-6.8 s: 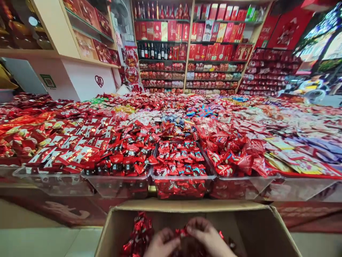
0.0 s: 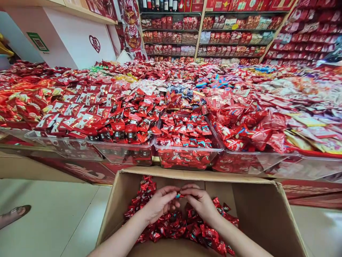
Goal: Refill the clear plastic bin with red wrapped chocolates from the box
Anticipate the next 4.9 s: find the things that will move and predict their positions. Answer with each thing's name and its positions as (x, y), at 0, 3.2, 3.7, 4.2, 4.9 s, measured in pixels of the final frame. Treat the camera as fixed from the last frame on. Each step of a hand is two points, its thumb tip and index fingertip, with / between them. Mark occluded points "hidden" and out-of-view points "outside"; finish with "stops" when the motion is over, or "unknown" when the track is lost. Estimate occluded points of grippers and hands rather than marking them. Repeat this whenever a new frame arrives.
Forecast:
right hand: (186, 196)/(181, 194) (184, 207)/(175, 202) unknown

